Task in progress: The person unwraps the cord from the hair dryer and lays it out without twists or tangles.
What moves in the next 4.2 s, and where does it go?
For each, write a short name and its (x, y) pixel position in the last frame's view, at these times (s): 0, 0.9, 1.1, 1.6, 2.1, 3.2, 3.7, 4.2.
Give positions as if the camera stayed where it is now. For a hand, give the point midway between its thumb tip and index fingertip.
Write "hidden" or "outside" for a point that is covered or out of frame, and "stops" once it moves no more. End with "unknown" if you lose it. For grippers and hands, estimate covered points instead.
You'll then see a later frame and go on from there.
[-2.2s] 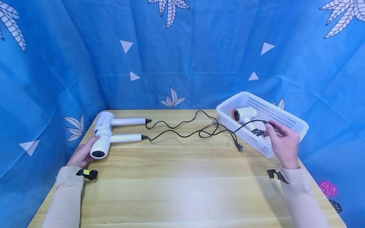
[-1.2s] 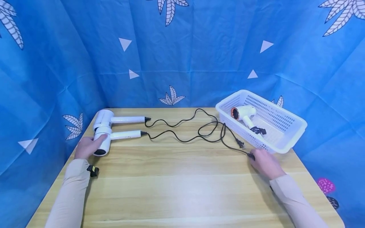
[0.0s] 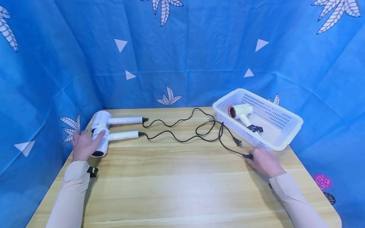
left hand: (91, 131) (160, 110) (177, 105) (211, 101) (229, 101) (235, 116) (235, 116) (239, 110)
right hand: (246, 162) (261, 127) (264, 124) (261, 128) (263, 131) (256, 141) (259, 130) (266, 125)

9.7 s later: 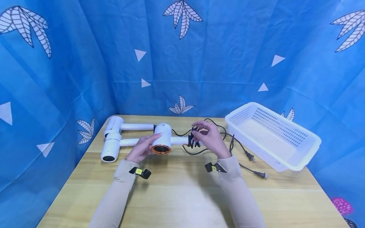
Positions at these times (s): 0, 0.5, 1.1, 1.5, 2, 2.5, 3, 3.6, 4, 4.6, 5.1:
left hand: (158, 137) (158, 137) (156, 136) (156, 136) (155, 135) (153, 134) (152, 133) (153, 133) (154, 134) (156, 136) (157, 137)
right hand: (189, 129) (189, 134) (188, 140) (187, 148) (186, 155) (183, 162) (183, 155) (194, 145) (197, 143) (202, 134) (203, 133)

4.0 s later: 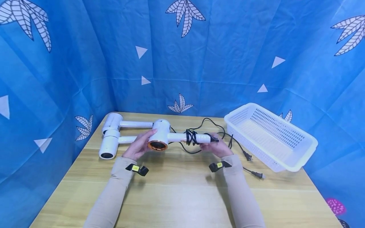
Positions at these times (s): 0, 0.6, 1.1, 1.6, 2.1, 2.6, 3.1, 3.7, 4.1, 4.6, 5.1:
right hand: (197, 142) (202, 133) (203, 132) (204, 131) (201, 134) (199, 141) (196, 148) (194, 153) (195, 154) (195, 154) (199, 150)

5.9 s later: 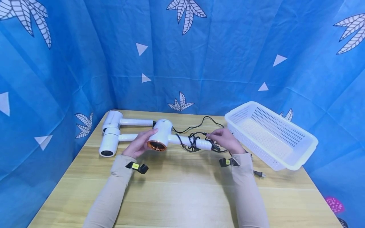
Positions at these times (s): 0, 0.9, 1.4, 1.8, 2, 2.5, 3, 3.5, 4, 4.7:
white hair dryer with orange ring and black cord: (165, 136) (167, 137) (166, 137) (165, 135) (164, 134) (162, 133) (159, 130) (159, 130) (160, 130) (161, 132)
left hand: (155, 132) (157, 134) (157, 133) (155, 132) (154, 131) (152, 130) stops
right hand: (205, 137) (209, 127) (208, 127) (203, 133) (202, 138) (193, 146) (192, 154) (194, 154) (202, 147) (208, 133)

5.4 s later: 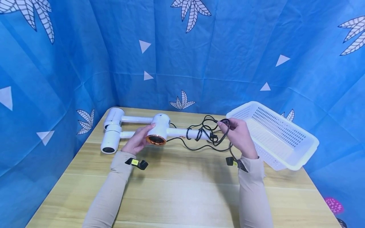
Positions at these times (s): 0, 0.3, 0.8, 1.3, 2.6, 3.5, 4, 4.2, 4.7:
right hand: (218, 127) (219, 124) (222, 123) (222, 116) (207, 148) (204, 164) (209, 160) (211, 156) (217, 146)

